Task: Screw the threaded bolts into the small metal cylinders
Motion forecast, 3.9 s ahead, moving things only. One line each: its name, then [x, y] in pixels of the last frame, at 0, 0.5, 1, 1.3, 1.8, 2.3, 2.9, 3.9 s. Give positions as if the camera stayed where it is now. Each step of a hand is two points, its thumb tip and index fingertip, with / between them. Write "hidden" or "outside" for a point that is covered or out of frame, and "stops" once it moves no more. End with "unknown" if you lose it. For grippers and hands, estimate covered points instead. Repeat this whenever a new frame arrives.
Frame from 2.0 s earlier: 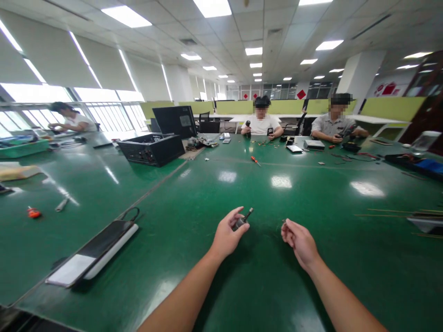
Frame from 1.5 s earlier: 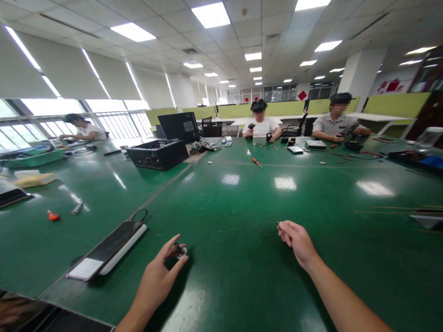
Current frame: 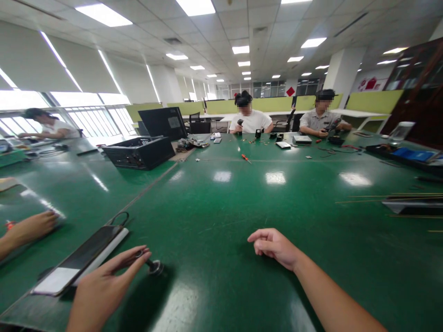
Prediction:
metal cylinder with threaded shaft: [155, 267] [151, 269] [221, 230] [251, 220] stops
small metal nut: [144, 253] [144, 262] [230, 226] [267, 221] [265, 225] stops
left hand: [148, 255]/[147, 252] [160, 273]/[159, 259] [226, 235]/[226, 225] [254, 227]/[258, 217] stops
right hand: [253, 245]/[248, 243] [253, 246]/[248, 243] [267, 227]/[263, 216] [269, 230]/[265, 213] [264, 230]/[261, 225] [262, 227]/[262, 227] stops

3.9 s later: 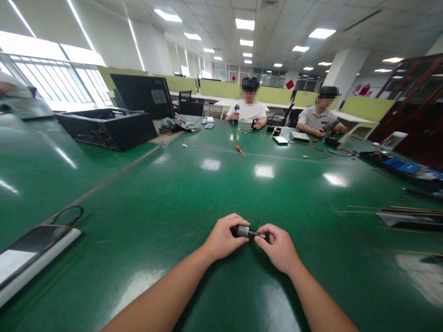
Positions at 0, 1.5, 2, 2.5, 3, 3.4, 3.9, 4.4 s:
metal cylinder with threaded shaft: [243, 231] [243, 230] [242, 228] [242, 228] [242, 228] [243, 228] [241, 227] [242, 221]
small metal nut: [257, 234] [259, 232] [261, 232] [262, 231] [262, 230] [263, 229] [270, 224] [269, 223]
left hand: [247, 240]/[251, 228] [247, 239]/[250, 227] [248, 238]/[250, 226] [248, 238]/[250, 225] [248, 238]/[250, 225] [249, 237]/[250, 225] [249, 237]/[249, 225] [247, 228]/[244, 218]
right hand: [258, 238]/[258, 237] [259, 235]/[260, 238] [261, 232]/[262, 235] [261, 232]/[263, 235] [260, 232]/[262, 235] [262, 231]/[263, 233] [270, 225]/[270, 225] [270, 224]/[269, 225]

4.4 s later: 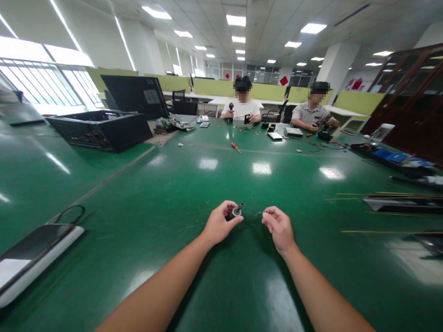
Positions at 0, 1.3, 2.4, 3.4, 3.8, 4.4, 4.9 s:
metal cylinder with threaded shaft: [237, 211] [79, 328] hidden [245, 224] [243, 221] stops
small metal nut: [262, 213] [221, 302] hidden [261, 225] [253, 227] stops
left hand: [243, 219]/[240, 210] [219, 307]/[229, 300] unknown
right hand: [263, 213]/[263, 215] [220, 301]/[217, 298] [227, 291]/[219, 277] [260, 233]/[255, 213] [251, 233]/[248, 228] [250, 228]/[248, 228] [251, 228]/[249, 228]

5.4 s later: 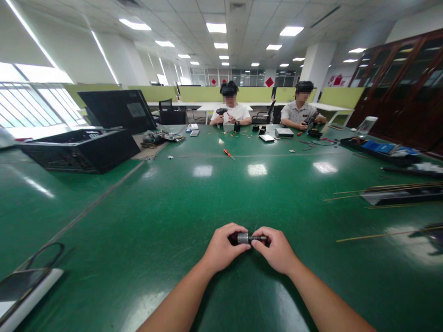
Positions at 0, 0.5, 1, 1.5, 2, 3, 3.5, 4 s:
small metal nut: [254, 238] [255, 237] [255, 237] [256, 236] [257, 235] [261, 230] stops
right hand: [254, 242]/[252, 242] [254, 241]/[252, 242] [255, 240]/[253, 241] [255, 240]/[253, 240] [256, 238]/[254, 238] [259, 231]/[258, 234] stops

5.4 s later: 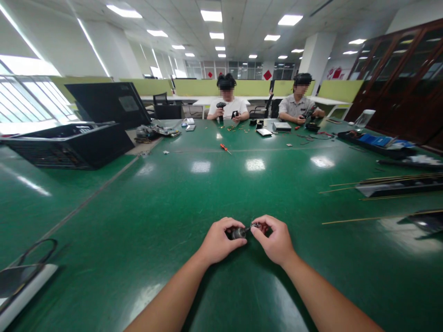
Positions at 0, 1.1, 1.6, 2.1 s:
metal cylinder with threaded shaft: [237, 233] [140, 270] [94, 317] outside
small metal nut: [254, 226] [257, 226] [250, 232] [235, 263]
left hand: [245, 242]/[246, 231] [155, 270]/[149, 262] unknown
right hand: [254, 228]/[251, 227] [252, 230]/[254, 235] [247, 238]/[247, 239] [234, 272]/[232, 269]

